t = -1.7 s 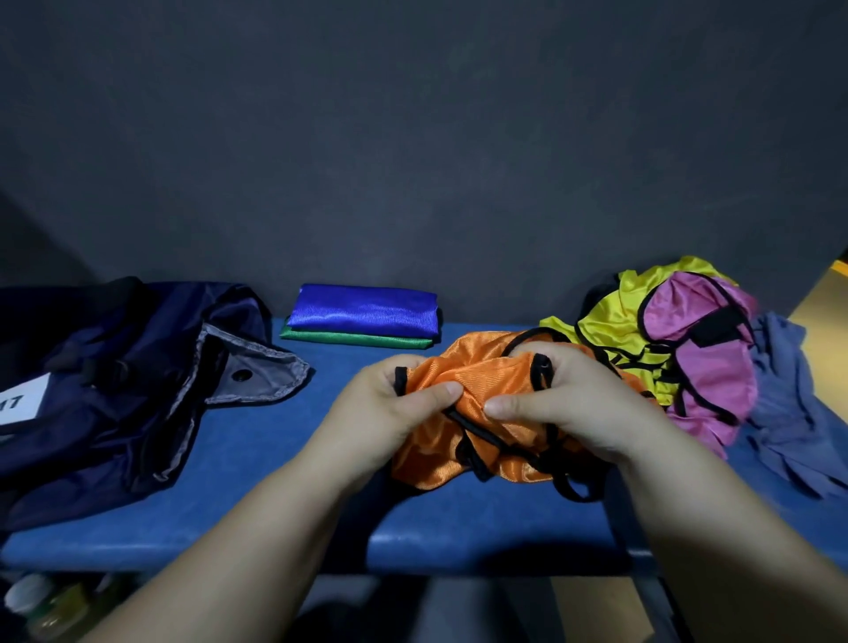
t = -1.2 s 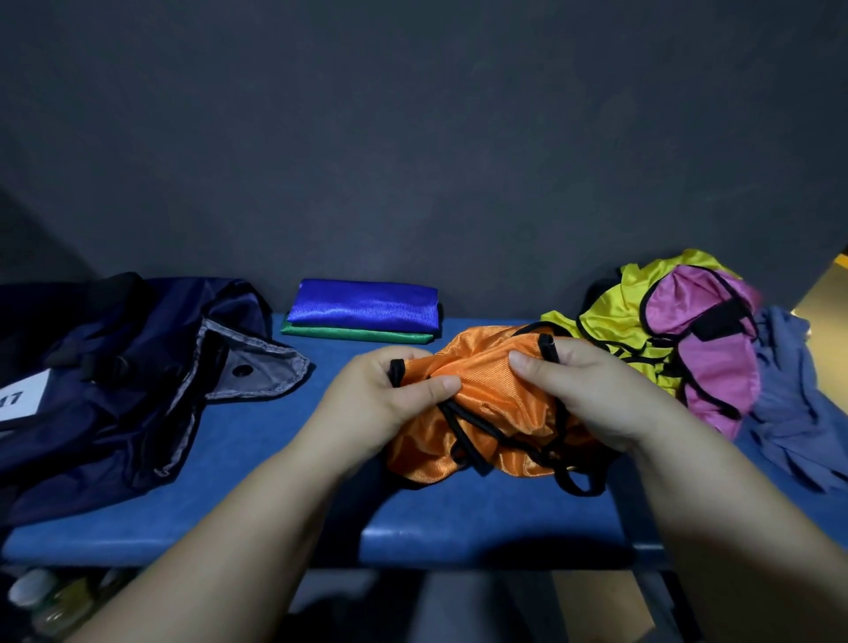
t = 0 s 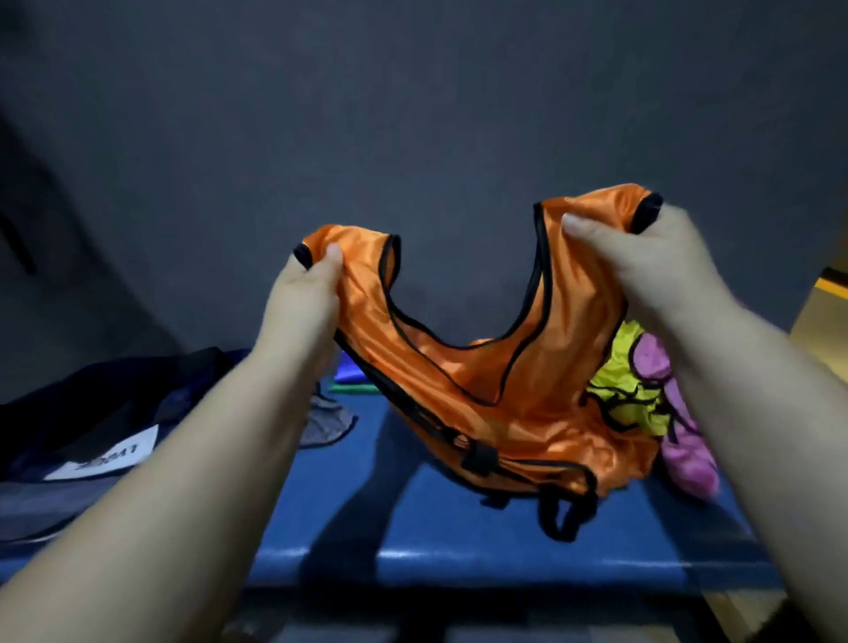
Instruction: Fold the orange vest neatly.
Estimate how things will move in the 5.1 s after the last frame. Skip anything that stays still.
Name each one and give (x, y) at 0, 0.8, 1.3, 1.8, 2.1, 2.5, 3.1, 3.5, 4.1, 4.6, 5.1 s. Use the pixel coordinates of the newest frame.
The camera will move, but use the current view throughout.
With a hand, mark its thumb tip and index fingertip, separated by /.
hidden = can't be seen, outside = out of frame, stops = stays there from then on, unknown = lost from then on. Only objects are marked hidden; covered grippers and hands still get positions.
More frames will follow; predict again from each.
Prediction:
orange vest with black trim: (519, 404) (489, 215) (522, 229) (540, 261) (504, 253) (493, 201) (566, 142) (531, 165) (491, 208) (556, 203) (450, 254)
left hand: (336, 243)/(346, 244) outside unknown
right hand: (558, 214)/(566, 220) outside outside outside outside outside outside outside outside outside outside

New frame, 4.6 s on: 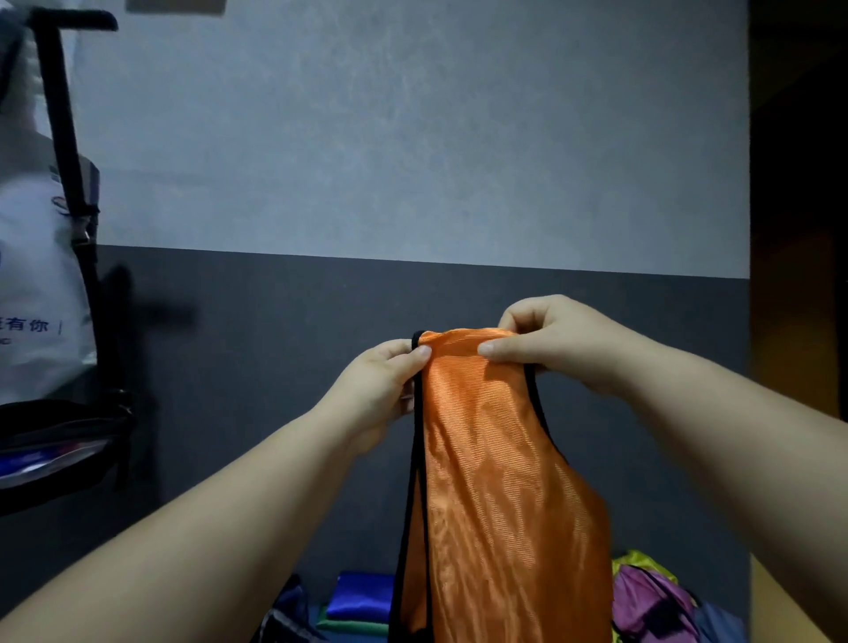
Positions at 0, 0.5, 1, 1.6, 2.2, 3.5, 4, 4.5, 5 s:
orange vest with black trim: (501, 517) (454, 533) (406, 526) (396, 532) (405, 516) (511, 548) (494, 549) (530, 546) (567, 507)
left hand: (430, 347)/(444, 360) (410, 315)/(420, 335) (416, 304)/(424, 328) (371, 304)/(367, 339) (428, 323)/(427, 341) (495, 401)/(499, 407) (498, 404)/(499, 412) (517, 412)/(513, 411) (549, 423)/(540, 431)
right hand: (473, 353)/(500, 355) (468, 348)/(497, 325) (426, 433)/(435, 418) (433, 489)/(468, 492) (442, 344)/(447, 377) (491, 361)/(489, 386) (470, 345)/(490, 402) (466, 327)/(514, 361) (519, 252)/(573, 278)

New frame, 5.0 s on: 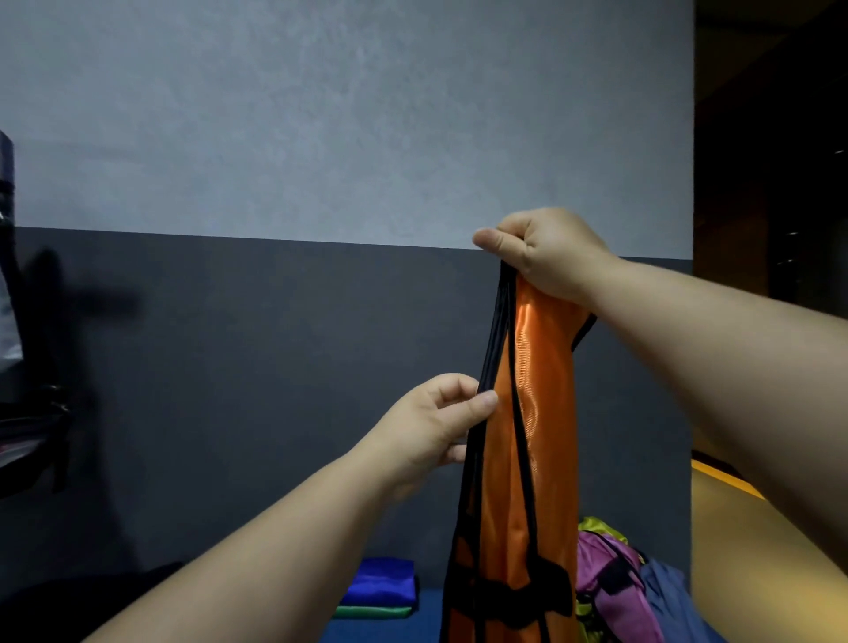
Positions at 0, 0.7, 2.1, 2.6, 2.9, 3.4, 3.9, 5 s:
orange vest with black trim: (519, 477) (533, 481) (536, 483) (528, 478) (536, 472) (552, 484) (553, 489) (504, 500)
left hand: (502, 398)/(494, 406) (503, 407)/(516, 404) (488, 470)/(491, 458) (445, 458)/(493, 462) (538, 456)/(493, 456) (477, 460)/(492, 478) (472, 461)/(486, 434) (431, 426)/(442, 446)
right hand: (473, 229)/(525, 255) (469, 221)/(525, 247) (490, 222)/(542, 248) (482, 213)/(535, 240) (477, 210)/(531, 235) (521, 213)/(575, 246) (538, 229)/(587, 265) (591, 272)/(622, 315)

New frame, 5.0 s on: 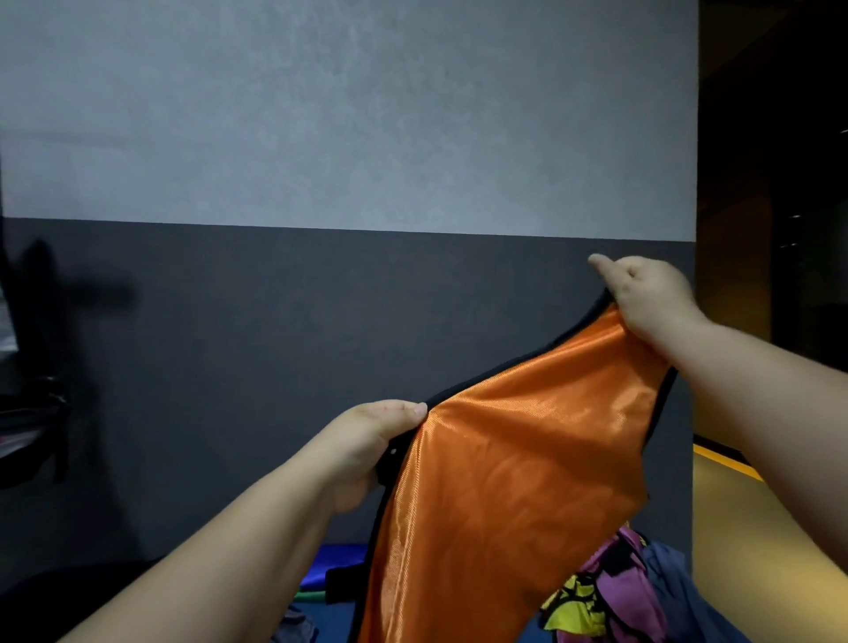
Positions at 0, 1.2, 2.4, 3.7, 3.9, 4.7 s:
orange vest with black trim: (504, 484) (427, 540) (381, 536) outside outside outside
left hand: (429, 411)/(441, 431) (435, 433)/(422, 428) (382, 475)/(375, 466) (421, 641)/(425, 606) outside outside/(394, 626)
right hand: (592, 252)/(623, 296) (435, 425)/(433, 436) (410, 391)/(411, 400) (561, 610)/(559, 611) (565, 610)/(563, 611) (564, 609)/(573, 630)

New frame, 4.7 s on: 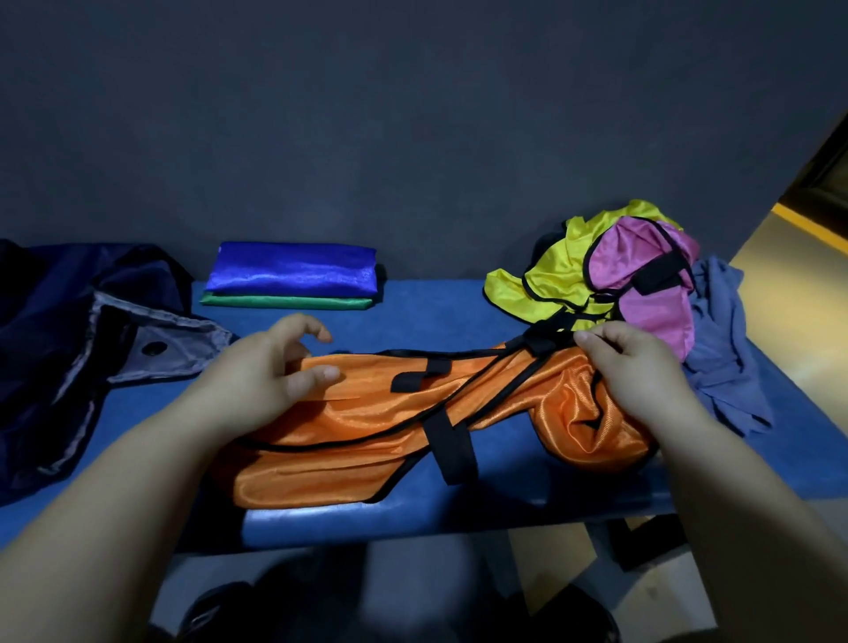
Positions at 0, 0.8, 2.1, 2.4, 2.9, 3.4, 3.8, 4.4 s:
orange vest with black trim: (431, 404) (429, 406) (427, 414) (424, 408) (417, 405) (433, 410) (450, 397) (449, 397)
left hand: (339, 367)/(329, 346) (341, 401)/(294, 381) (342, 462)/(355, 414) (336, 375)/(311, 401) (309, 349)/(275, 370) (361, 441)/(330, 440) (369, 400)/(350, 366) (350, 398)/(355, 382)
right hand: (575, 332)/(581, 355) (568, 331)/(573, 356) (572, 332)/(575, 358) (573, 333)/(576, 356) (569, 336)/(573, 360) (585, 321)/(584, 340) (601, 315)/(594, 322) (597, 320)/(592, 328)

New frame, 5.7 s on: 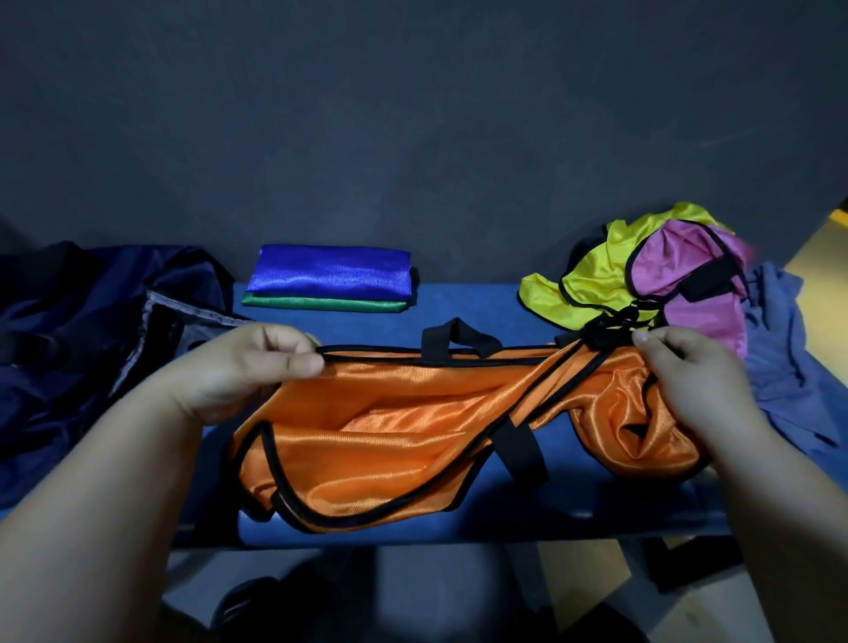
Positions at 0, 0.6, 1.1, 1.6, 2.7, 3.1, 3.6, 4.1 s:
left hand: (318, 369)/(313, 378) (321, 349)/(312, 363) unknown

